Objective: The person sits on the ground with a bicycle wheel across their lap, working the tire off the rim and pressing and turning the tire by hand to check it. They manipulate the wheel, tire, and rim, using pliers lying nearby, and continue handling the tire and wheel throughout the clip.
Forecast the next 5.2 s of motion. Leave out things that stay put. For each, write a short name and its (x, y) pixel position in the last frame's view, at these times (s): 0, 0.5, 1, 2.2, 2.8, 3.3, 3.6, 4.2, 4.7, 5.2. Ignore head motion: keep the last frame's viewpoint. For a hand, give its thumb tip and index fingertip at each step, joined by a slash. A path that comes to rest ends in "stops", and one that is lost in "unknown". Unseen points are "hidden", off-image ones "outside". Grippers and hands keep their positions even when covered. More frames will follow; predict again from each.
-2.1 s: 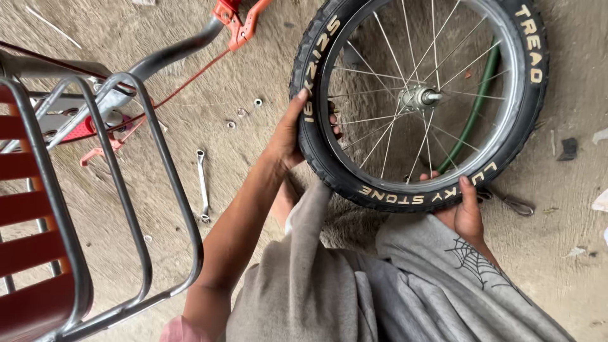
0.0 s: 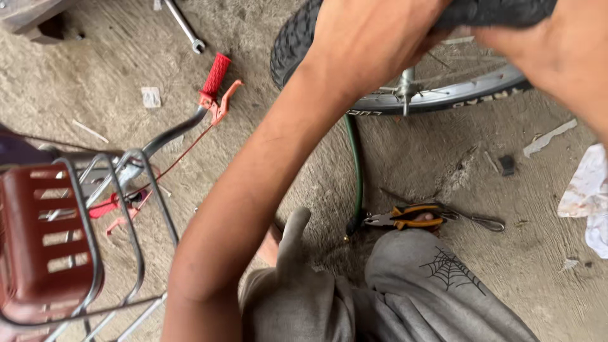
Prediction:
small bicycle wheel with black tire: (410, 52) (426, 47) (428, 61) (367, 197) stops
right hand: (455, 63)/(483, 20) (482, 30)/(495, 10) (479, 69)/(516, 21) (352, 297)/(359, 262) (350, 280)/(352, 251) (352, 256)/(353, 245) (352, 254)/(353, 245) (351, 256)/(350, 247) stops

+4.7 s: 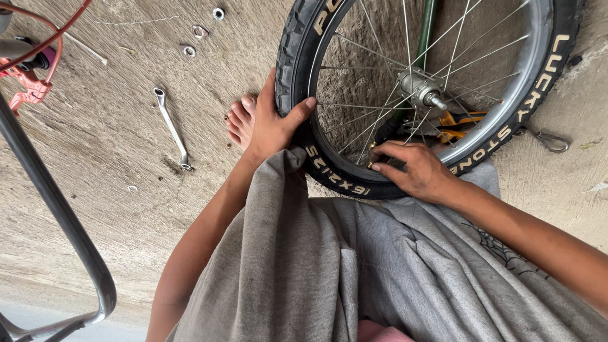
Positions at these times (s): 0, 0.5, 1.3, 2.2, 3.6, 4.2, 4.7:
small bicycle wheel with black tire: (420, 85) (420, 86) (420, 87) (440, 83) (414, 74) (375, 20) outside
green air hose with brass nozzle: (425, 36) (425, 36) (425, 36) (425, 36) (425, 36) (425, 36) (465, 10)
left hand: (312, 105)/(276, 69) (312, 104)/(276, 69) (313, 103)/(273, 68) (358, 158)/(333, 95) (326, 165)/(328, 136) (271, 159)/(261, 123) (270, 228)/(236, 151)
right hand: (374, 170)/(372, 157) (374, 170)/(371, 157) (373, 171)/(371, 157) (382, 233)/(384, 161) (519, 102)/(538, 88) (531, 62)/(542, 52) (400, 147)/(389, 138)

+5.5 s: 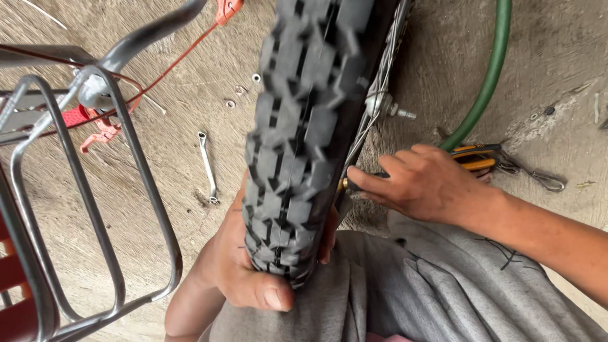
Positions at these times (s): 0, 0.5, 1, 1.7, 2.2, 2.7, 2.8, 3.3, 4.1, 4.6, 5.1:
small bicycle wheel with black tire: (318, 119) (306, 115) (330, 117) (342, 118) (348, 119) (373, 112) (374, 112) (397, 116) (392, 111) (400, 112) (411, 107)
green air hose with brass nozzle: (492, 81) (495, 79) (472, 79) (464, 79) (455, 80) (455, 84) (457, 86) hidden hidden hidden hidden
left hand: (282, 299)/(314, 169) (285, 243)/(319, 152) (321, 235)/(310, 95) (311, 241)/(313, 93) (298, 251)/(319, 93) (326, 270)/(340, 100) (334, 274)/(337, 107) (301, 288)/(334, 127) (345, 286)/(340, 96) (357, 306)/(347, 102) (335, 289)/(359, 115)
right hand: (371, 192)/(353, 173) (366, 194)/(352, 168) (373, 201)/(370, 185) (369, 197)/(383, 187) (371, 198)/(386, 189) (370, 198)/(377, 195) (370, 198)/(376, 195) (377, 195)/(379, 193) (376, 187)/(376, 183) (375, 195)/(375, 190) (379, 206)/(380, 202)

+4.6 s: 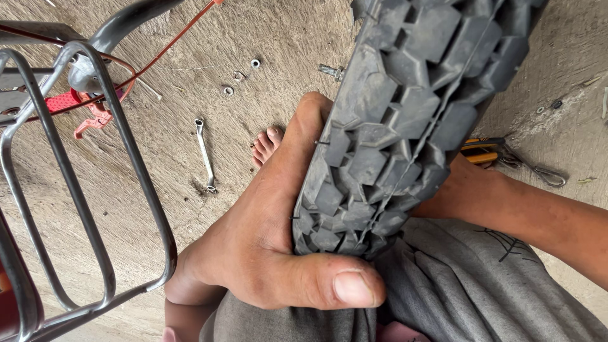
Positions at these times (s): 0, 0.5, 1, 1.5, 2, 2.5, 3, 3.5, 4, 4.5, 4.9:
small bicycle wheel with black tire: (410, 109) (423, 106) (433, 100) (402, 99) (403, 101) (421, 111) (399, 75) (422, 73) (342, 51) (308, 19) (317, 28)
green air hose with brass nozzle: hidden hidden hidden (492, 97) hidden hidden hidden (480, 89) (481, 59) (475, 58) (473, 49)
left hand: (363, 308)/(353, 96) (346, 297)/(365, 110) (341, 298)/(364, 122) (329, 288)/(325, 105) (346, 290)/(339, 95) (354, 309)/(356, 135) (308, 283)/(334, 100) (355, 276)/(342, 111) (262, 198)/(291, 79) (149, 123)/(253, 30) (195, 145)/(280, 63)
right hand: (375, 188)/(376, 183) (379, 199)/(381, 195) (377, 208)/(379, 203) (371, 196)/(374, 192) (371, 200)/(375, 196) (369, 212)/(374, 208) (354, 197)/(359, 192) (378, 196)/(377, 189) (385, 195)/(367, 179) (377, 190)/(358, 172) (378, 191)/(374, 176)

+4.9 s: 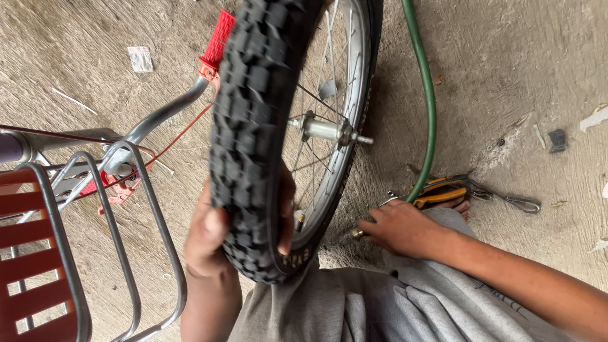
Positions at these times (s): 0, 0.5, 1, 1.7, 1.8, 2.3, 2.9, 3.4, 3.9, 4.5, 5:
small bicycle wheel with black tire: (295, 131) (330, 157) (348, 154) (349, 155) (354, 154) (354, 155) (358, 152) (360, 152) (365, 150) stops
green air hose with brass nozzle: (431, 114) (427, 136) stops
left hand: (218, 217)/(273, 152) (298, 281)/(303, 164) (308, 287)/(318, 182) (308, 291)/(318, 185) (310, 292)/(319, 187) (311, 289)/(320, 187) (313, 290)/(324, 190) stops
right hand: (377, 242)/(371, 228) (337, 234)/(326, 215) (329, 240)/(325, 231) (328, 238)/(323, 231) (328, 239)/(320, 226) (326, 242)/(321, 233) (328, 246)/(320, 233) (326, 245)/(321, 237) (325, 246)/(317, 233) (327, 249)/(320, 240) (327, 248)/(322, 241)

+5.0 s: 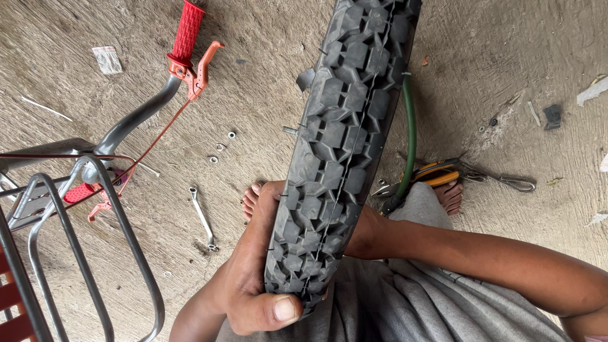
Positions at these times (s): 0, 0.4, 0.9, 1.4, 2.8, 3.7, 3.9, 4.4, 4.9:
small bicycle wheel with black tire: (342, 144) (342, 144) (342, 145) (338, 147) (360, 154) (357, 168) (360, 185) (355, 191) (355, 180)
green air hose with brass nozzle: (412, 119) (412, 119) (412, 119) (410, 120) (381, 78) stops
left hand: (291, 299)/(307, 188) (288, 299)/(307, 189) (292, 299)/(307, 186) (286, 301)/(304, 189) (234, 155)/(260, 143) (405, 144)/(408, 93) (413, 188)/(387, 140) (418, 192)/(374, 148) (417, 128)/(365, 120)
right hand: (319, 242)/(313, 236) (318, 242)/(313, 235) (317, 241)/(309, 234) (314, 240)/(306, 230) (449, 113)/(440, 88) (425, 164)/(427, 131) (468, 180)/(416, 176) (439, 192)/(418, 203) (463, 116)/(411, 164)

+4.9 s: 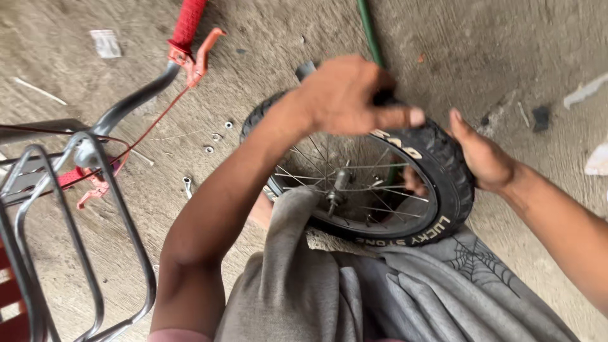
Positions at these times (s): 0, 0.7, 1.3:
left hand: (412, 121)/(361, 113) (296, 72)/(283, 104) (268, 116)/(283, 120)
right hand: (457, 112)/(404, 160) (461, 107)/(418, 147) (444, 189)/(415, 151)

